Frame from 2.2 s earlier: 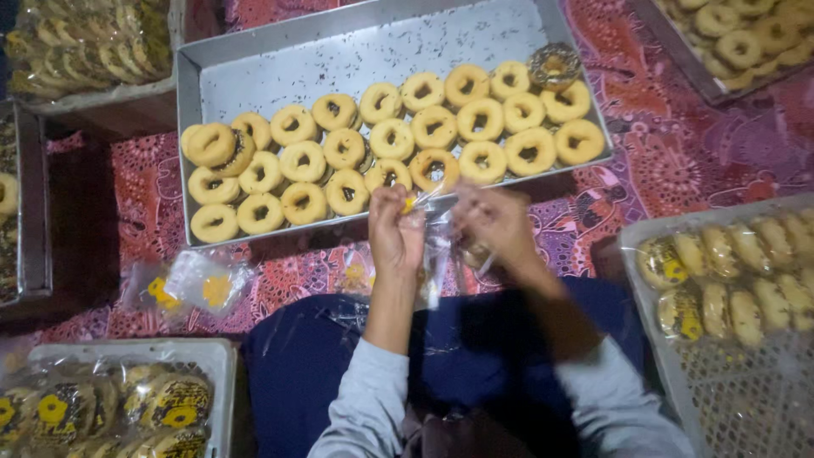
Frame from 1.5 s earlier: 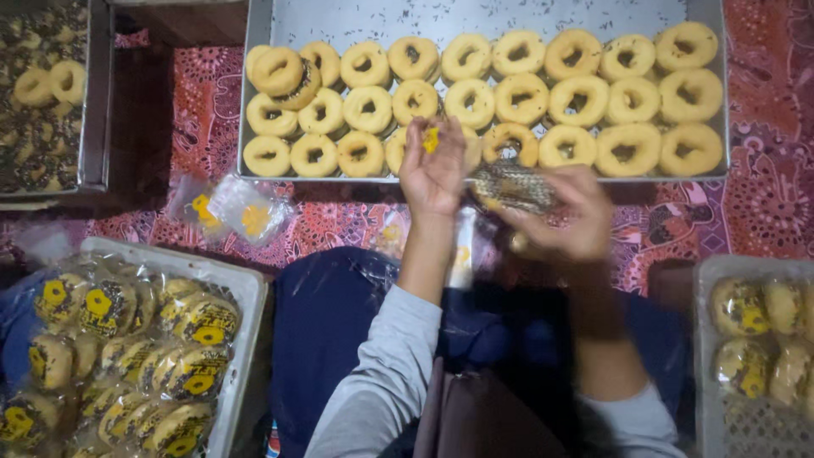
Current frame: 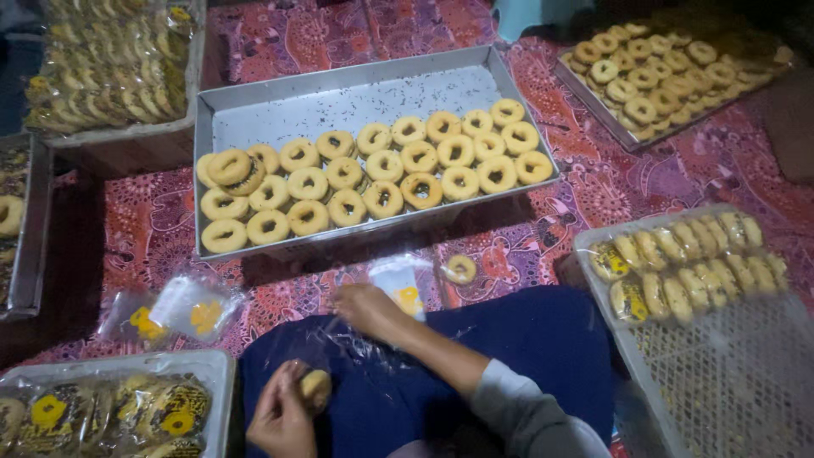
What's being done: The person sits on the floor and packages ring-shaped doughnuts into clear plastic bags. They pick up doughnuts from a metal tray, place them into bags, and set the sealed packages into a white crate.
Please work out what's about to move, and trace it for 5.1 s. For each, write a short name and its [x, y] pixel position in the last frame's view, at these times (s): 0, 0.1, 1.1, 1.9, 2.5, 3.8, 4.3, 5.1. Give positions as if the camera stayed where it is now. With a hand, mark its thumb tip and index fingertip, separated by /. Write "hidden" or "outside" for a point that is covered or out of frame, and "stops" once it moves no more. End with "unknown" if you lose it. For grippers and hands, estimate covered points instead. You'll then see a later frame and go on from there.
chocolate sprinkle doughnut: [314, 388] [298, 385] [322, 379] [459, 253] stops
clear bag with yellow logo: [314, 385] [298, 383] [323, 382] [459, 253] stops
clear bag with yellow logo: hidden hidden hidden hidden [396, 280] [404, 275] [408, 286] [308, 227]
left hand: [283, 376]/[284, 363] [274, 376]/[270, 363] [296, 389]/[303, 406] [365, 279]/[365, 278] [365, 263]/[370, 264] [375, 271]/[368, 267] [372, 273]/[377, 269] [315, 260]/[298, 250]
right hand: [325, 313]/[320, 303] [328, 358]/[319, 332] [345, 377]/[350, 380] [407, 285]/[409, 266] [405, 264]/[399, 267] [418, 257]/[415, 250] [423, 267]/[421, 256] [323, 261]/[308, 232]

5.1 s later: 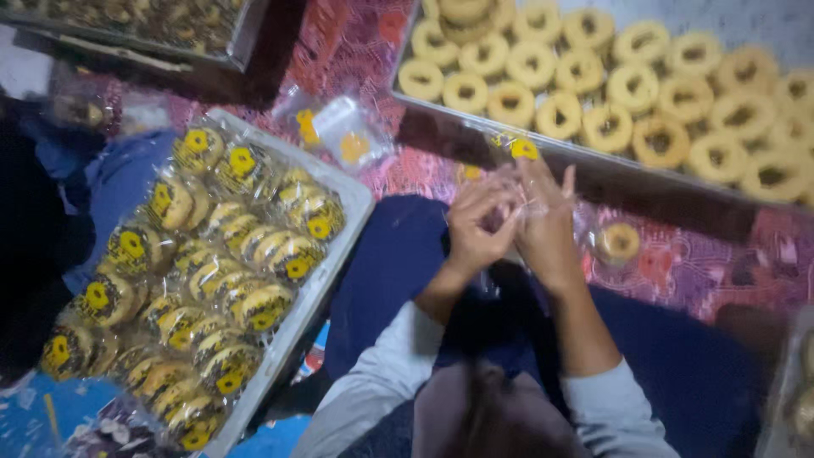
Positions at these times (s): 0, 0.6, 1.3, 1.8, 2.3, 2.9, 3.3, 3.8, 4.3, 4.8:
chocolate sprinkle doughnut: [466, 6] [478, 24] [462, 150] [441, 290] [439, 315] [420, 315] [412, 322] [403, 330] [443, 261] [647, 254]
clear bag with yellow logo: [519, 159] [404, 120] [467, 156] [442, 290] [439, 314] [422, 312] [406, 294] [405, 322] [444, 259] [646, 254]
left hand: [504, 202]/[497, 183] [382, 111]/[384, 106] [447, 162]/[442, 141] [432, 269]/[435, 262] [429, 286]/[431, 275] [400, 285]/[400, 265] [393, 282]/[388, 281] [374, 280]/[393, 287] [414, 272]/[417, 282] [633, 232]/[628, 226]
right hand: [508, 204]/[511, 162] [472, 44]/outside [468, 183]/[486, 145] [461, 268]/[456, 255] [439, 291]/[427, 274] [450, 302]/[438, 286] [426, 326]/[427, 315] [433, 307]/[425, 304] [470, 269]/[469, 271] [658, 251]/[653, 245]

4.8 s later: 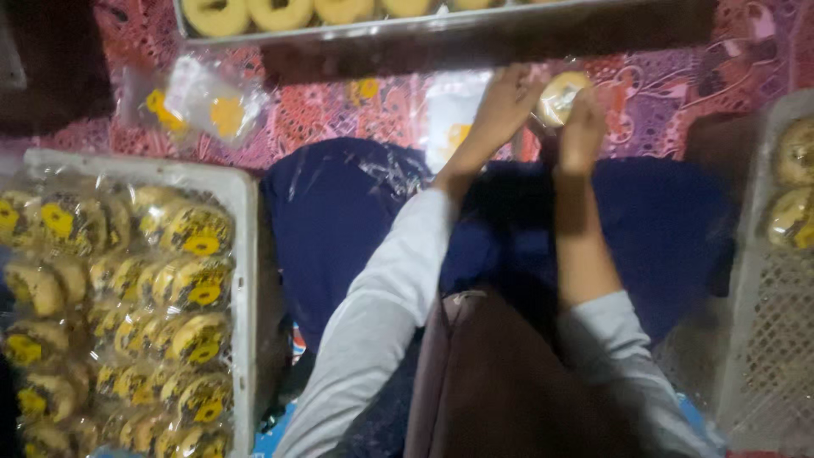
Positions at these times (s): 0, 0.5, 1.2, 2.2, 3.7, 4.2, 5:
chocolate sprinkle doughnut: [563, 99] [589, 127] outside hidden hidden hidden hidden
chocolate sprinkle doughnut: outside outside outside outside outside outside [415, 98]
clear bag with yellow logo: [563, 99] [589, 127] outside hidden hidden hidden hidden
clear bag with yellow logo: hidden hidden hidden [464, 147] [429, 108] [360, 122] [394, 119]
left hand: [539, 80]/[535, 73] [529, 107]/[516, 84] [480, 95]/[477, 86] [434, 111]/[429, 97] [418, 113]/[389, 88] [318, 123]/[334, 107] [399, 139]/[379, 98]
right hand: [575, 90]/[570, 85] [613, 141]/[621, 122] [776, 264]/outside [468, 101]/[465, 91] [445, 147]/[440, 111] outside [411, 154]/[408, 101]

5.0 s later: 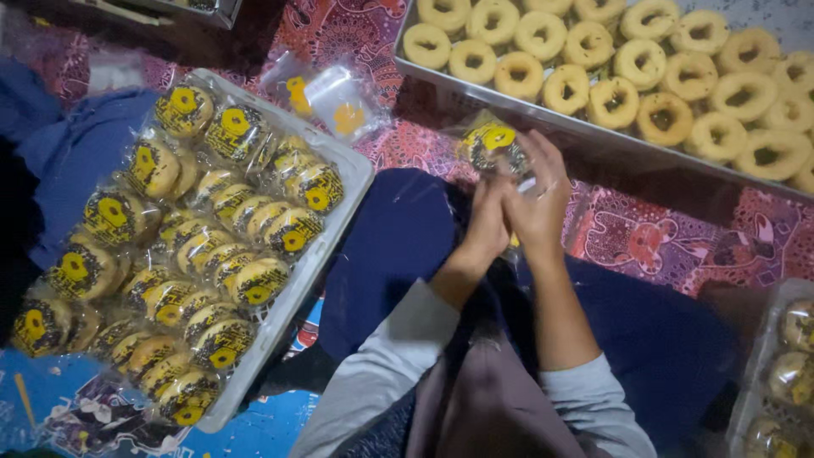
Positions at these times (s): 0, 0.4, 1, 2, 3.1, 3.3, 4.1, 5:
chocolate sprinkle doughnut: [496, 150] [468, 227] [437, 243] [426, 233] [420, 242] [422, 223] [573, 227] [581, 234]
clear bag with yellow logo: [499, 150] [465, 227] [437, 241] [426, 232] [421, 234] [422, 220] [573, 227] [581, 234]
left hand: [497, 166]/[489, 132] [446, 229]/[453, 218] [419, 228]/[424, 219] [409, 229]/[405, 212] [396, 217]/[398, 218] [391, 201]/[392, 205] [510, 198]/[518, 189] [532, 178]/[520, 154]
right hand: [499, 182]/[519, 141] [476, 225]/[470, 209] [452, 205]/[450, 183] [445, 211]/[440, 215] [446, 219]/[441, 222] [450, 209]/[450, 217] [598, 206]/[606, 199] [542, 205]/[547, 182]

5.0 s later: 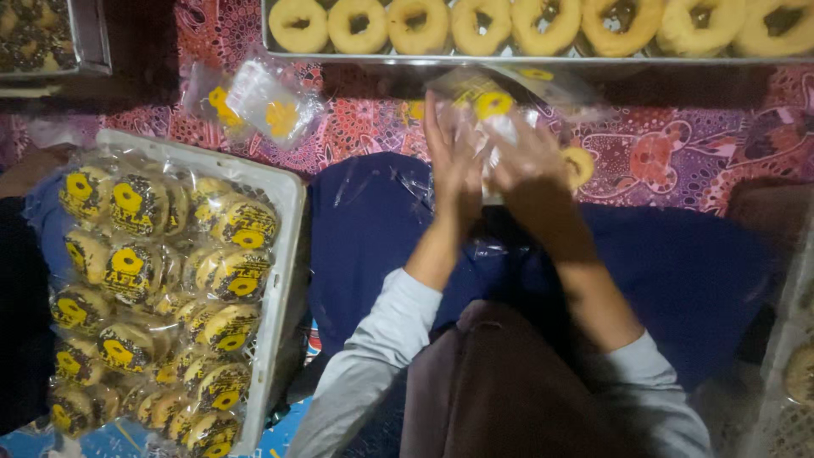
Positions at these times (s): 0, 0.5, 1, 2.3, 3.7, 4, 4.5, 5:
chocolate sprinkle doughnut: [546, 23] [521, 32] [471, 157] [393, 244] [384, 236] [541, 162] [556, 144] [556, 144]
clear bag with yellow logo: [483, 112] [421, 123] [426, 126] [398, 236] [384, 236] [541, 162] [556, 144] [556, 144]
left hand: [473, 141]/[451, 116] [409, 116]/[404, 100] [379, 123]/[405, 103] [372, 242]/[375, 230] [376, 248]/[370, 260] [475, 183]/[471, 160] [469, 161]/[470, 146] [480, 139]/[480, 136]
right hand: [493, 169]/[489, 141] [542, 43]/[530, 3] [473, 180]/[498, 145] [422, 207]/[414, 196] [414, 222]/[419, 222] [545, 155]/[553, 143] [484, 166]/[484, 153] [501, 138]/[497, 131]

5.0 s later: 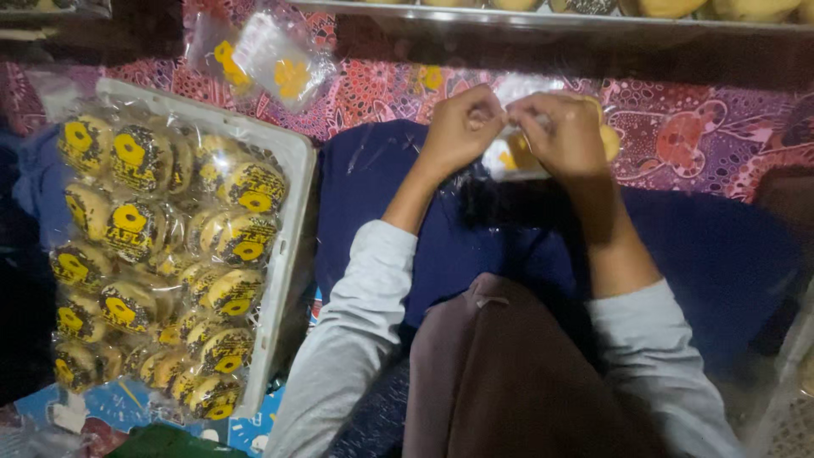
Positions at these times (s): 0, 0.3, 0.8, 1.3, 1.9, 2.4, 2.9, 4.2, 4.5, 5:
browned sprinkle doughnut: outside outside outside [537, 134] [405, 174] [373, 249] [393, 225] [624, 148] [648, 144] outside
clear bag with yellow logo: [511, 140] [517, 149] [467, 90] [446, 83] [417, 167] [384, 237] [400, 217] [623, 148] [646, 144] outside
left hand: [496, 118]/[497, 114] [503, 113]/[504, 104] [453, 73]/[452, 67] [402, 76]/[437, 53] [443, 215]/[438, 192] [379, 220]/[383, 205] [378, 226]/[362, 210] [609, 147]/[616, 129] [591, 138]/[598, 119] [479, 85]/[478, 80]
right hand: [518, 116]/[515, 109] [537, 128]/[537, 104] [573, 58]/[597, 45] [518, 141]/[552, 105] [466, 190]/[445, 158] [381, 244]/[371, 227] [419, 231]/[413, 194] [625, 150]/[640, 136] [649, 147]/[627, 129] outside

